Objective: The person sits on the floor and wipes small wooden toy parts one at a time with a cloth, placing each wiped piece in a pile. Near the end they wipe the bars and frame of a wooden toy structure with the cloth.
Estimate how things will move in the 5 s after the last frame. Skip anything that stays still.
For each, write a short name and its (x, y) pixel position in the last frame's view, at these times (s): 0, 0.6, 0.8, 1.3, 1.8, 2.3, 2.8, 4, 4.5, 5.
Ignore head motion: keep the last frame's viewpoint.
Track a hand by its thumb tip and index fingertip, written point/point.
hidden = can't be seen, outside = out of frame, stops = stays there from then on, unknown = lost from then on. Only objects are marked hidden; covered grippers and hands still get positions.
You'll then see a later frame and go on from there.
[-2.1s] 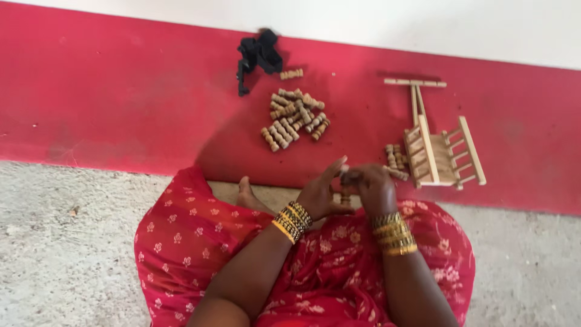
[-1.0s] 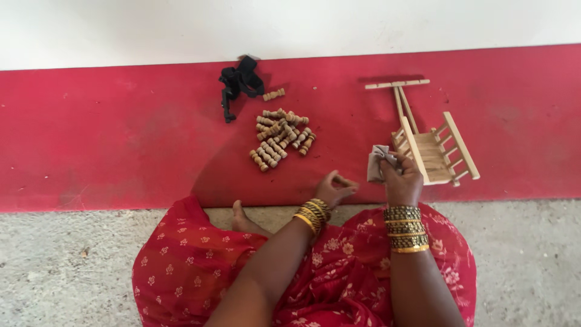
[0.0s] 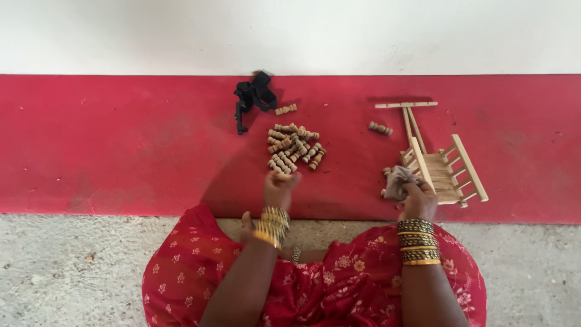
small grey cloth: (397, 183) (333, 204) (335, 202) (340, 204) (331, 216) (338, 214) (353, 200) (369, 178) (369, 180) (316, 212)
turned wooden spindle: (283, 177) (310, 222) (314, 220) (318, 230) (321, 244) (320, 247) (307, 225) hidden hidden hidden
turned wooden spindle: (281, 164) (281, 164) (281, 164) (281, 164) (281, 164) (281, 164) (281, 164) (290, 166) (283, 176) (298, 198)
left hand: (300, 170)/(285, 168) (318, 208)/(331, 205) (320, 206)/(331, 202) (329, 218)/(324, 193) (344, 239)/(314, 188) (347, 242)/(325, 191) (333, 227)/(312, 192) (309, 177)/(284, 157) (297, 184)/(282, 167) (303, 203)/(319, 204)
right hand: (406, 183)/(407, 175) (335, 202)/(333, 194) (335, 204)/(333, 198) (339, 207)/(338, 200) (335, 218)/(328, 213) (342, 213)/(336, 212) (348, 203)/(351, 197) (368, 181)/(369, 174) (371, 181)/(372, 173) (321, 216)/(320, 204)

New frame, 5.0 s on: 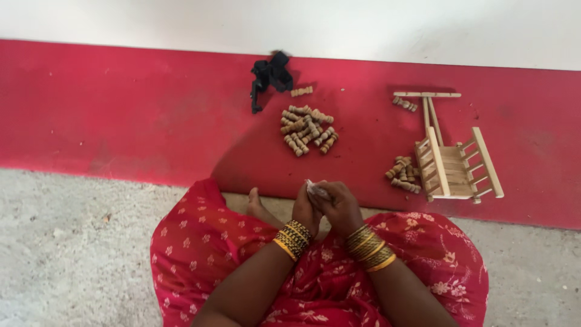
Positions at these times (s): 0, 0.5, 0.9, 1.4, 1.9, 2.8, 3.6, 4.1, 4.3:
small grey cloth: (316, 191) (330, 196) (332, 200) (333, 211) (346, 204) (450, 169) (439, 164) (422, 165) (412, 171)
turned wooden spindle: (301, 176) (316, 203) (317, 210) (317, 217) (329, 226) (362, 190) (386, 195) stops
turned wooden spindle: (293, 146) (293, 146) (293, 146) (293, 146) (293, 146) (293, 146) (290, 151) (301, 180) (304, 183)
left hand: (305, 182)/(321, 184) (307, 185)/(325, 183) (309, 188)/(328, 187) (343, 236)/(322, 182) (346, 246)/(334, 188) (366, 195)/(359, 175) (310, 157)/(286, 129) (315, 195)/(297, 171) (318, 183)/(312, 176)
right hand: (320, 195)/(321, 183) (327, 199)/(327, 195) (329, 203)/(328, 198) (334, 212)/(333, 203) (346, 210)/(342, 203) (454, 167)/(461, 157) (445, 163)/(447, 153) (426, 163)/(426, 157) (414, 169)/(416, 161)

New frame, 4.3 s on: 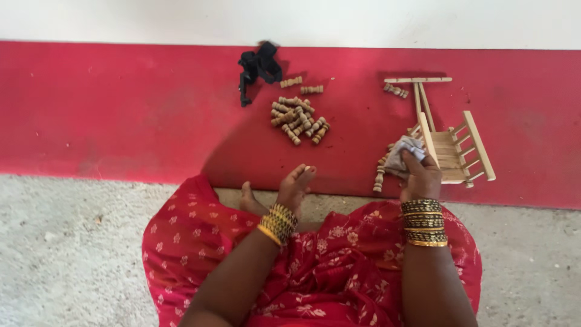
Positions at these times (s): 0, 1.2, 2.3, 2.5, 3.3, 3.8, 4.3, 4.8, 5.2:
small grey cloth: (404, 154) (316, 194) (327, 209) (336, 191) (337, 212) (396, 186) (395, 160) (394, 138) (394, 122)
turned wooden spindle: (396, 91) (396, 91) (396, 91) (396, 91) (396, 91) (396, 91) (396, 91) (388, 88) (384, 97)
turned wooden spindle: (298, 173) (314, 193) (320, 202) (322, 205) (335, 189) (394, 177) hidden hidden hidden
left hand: (311, 171)/(305, 165) (303, 178)/(328, 184) (340, 228)/(318, 173) (336, 222)/(321, 173) (322, 183)/(337, 178) (320, 171)/(326, 172) (340, 193)/(320, 172) (337, 208)/(317, 183) (339, 208)/(318, 183)
right hand: (406, 153)/(407, 144) (320, 193)/(314, 194) (321, 211)/(318, 201) (334, 193)/(335, 192) (328, 190)/(339, 182) (387, 171)/(405, 159) (380, 140)/(390, 136) (393, 99)/(385, 89) (391, 108)/(382, 99)

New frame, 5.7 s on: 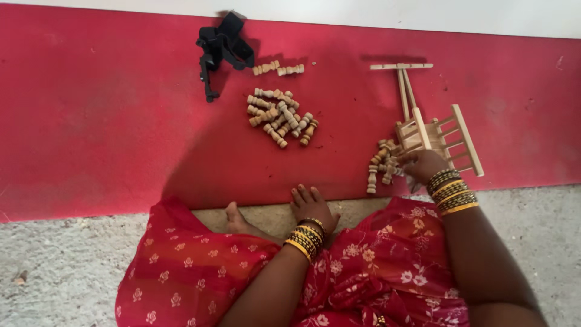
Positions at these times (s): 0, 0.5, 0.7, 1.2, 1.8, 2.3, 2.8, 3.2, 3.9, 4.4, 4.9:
small grey cloth: (413, 183) (398, 175) (355, 166) (327, 170) (331, 183) (329, 180) (320, 194) (334, 174) (344, 173) (336, 193) (339, 181)
turned wooden spindle: (309, 133) (309, 133) (309, 133) (318, 142) (321, 171) (317, 180) (320, 177) (328, 188) (336, 185) (329, 176) (316, 171)
left hand: (338, 215)/(311, 186) (338, 213)/(312, 184) (339, 211)/(311, 183) (322, 185)/(313, 177) (309, 165)/(326, 170) (295, 161)/(329, 178) (287, 166)/(327, 171) (330, 171)/(339, 172) (355, 209)/(338, 174) (350, 203)/(331, 166) (328, 169)/(323, 161)
right hand: (403, 169)/(399, 161) (392, 158)/(387, 148) (334, 151)/(337, 139) (299, 154)/(317, 133) (329, 188)/(331, 180) (331, 179)/(326, 190) (323, 195)/(327, 199) (336, 173)/(333, 178) (347, 174)/(342, 170) (341, 193)/(330, 190) (330, 186)/(339, 171)

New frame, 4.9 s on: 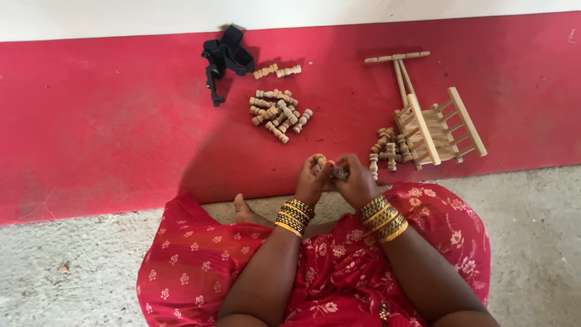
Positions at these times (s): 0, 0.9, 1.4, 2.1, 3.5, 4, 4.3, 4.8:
small grey cloth: (340, 173) (369, 163) (306, 149) (308, 162) (320, 177) (328, 179) (327, 180) (332, 165)
turned wooden spindle: (320, 166) (378, 140) hidden hidden hidden hidden hidden hidden
turned wooden spindle: (302, 121) (302, 121) (302, 121) (306, 140) (324, 168) (326, 169) (328, 169) (324, 174)
left hand: (328, 161)/(324, 155) (304, 150)/(302, 150) (284, 150)/(281, 152) (284, 151)/(284, 149) (304, 155)/(327, 160) (323, 165)/(329, 161) (319, 161)/(334, 166) (319, 160)/(330, 160)
right hand: (331, 178)/(340, 163) (365, 159)/(380, 139) (295, 153)/(299, 116) (297, 163)/(302, 126) (328, 176)/(326, 177) (333, 163)/(331, 174) (327, 174)/(328, 176) (334, 164)/(337, 160)

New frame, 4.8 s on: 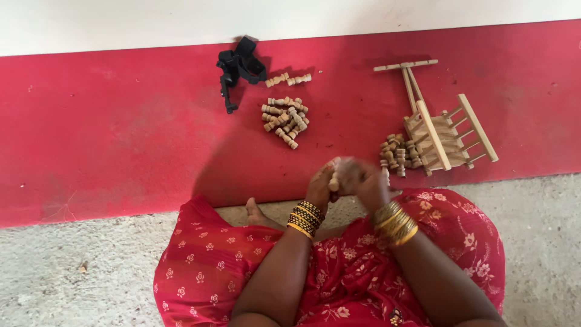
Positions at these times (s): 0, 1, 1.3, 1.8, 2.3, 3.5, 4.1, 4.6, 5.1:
small grey cloth: (343, 170) (399, 171) (415, 165) (303, 159) (337, 189) (338, 203) (364, 207) (369, 200) (350, 193)
turned wooden spindle: (334, 179) (390, 148) hidden hidden hidden hidden hidden hidden hidden
turned wooden spindle: (287, 139) (287, 139) (287, 139) (288, 138) (322, 170) (334, 180) (336, 196) (323, 188) (310, 180)
left hand: (330, 165)/(341, 165) (340, 170)/(329, 161) (306, 158)/(302, 155) (283, 161)/(281, 161) (308, 153)/(310, 148) (311, 168)/(341, 174) (342, 208)/(328, 172) (350, 209)/(346, 182) (320, 191)/(315, 175)
right hand: (345, 169)/(348, 165) (411, 161)/(389, 141) (412, 145)/(425, 146) (284, 150)/(295, 139) (321, 175)/(327, 180) (335, 202)/(331, 204) (354, 217)/(359, 205) (371, 202)/(374, 192) (347, 198)/(340, 185)

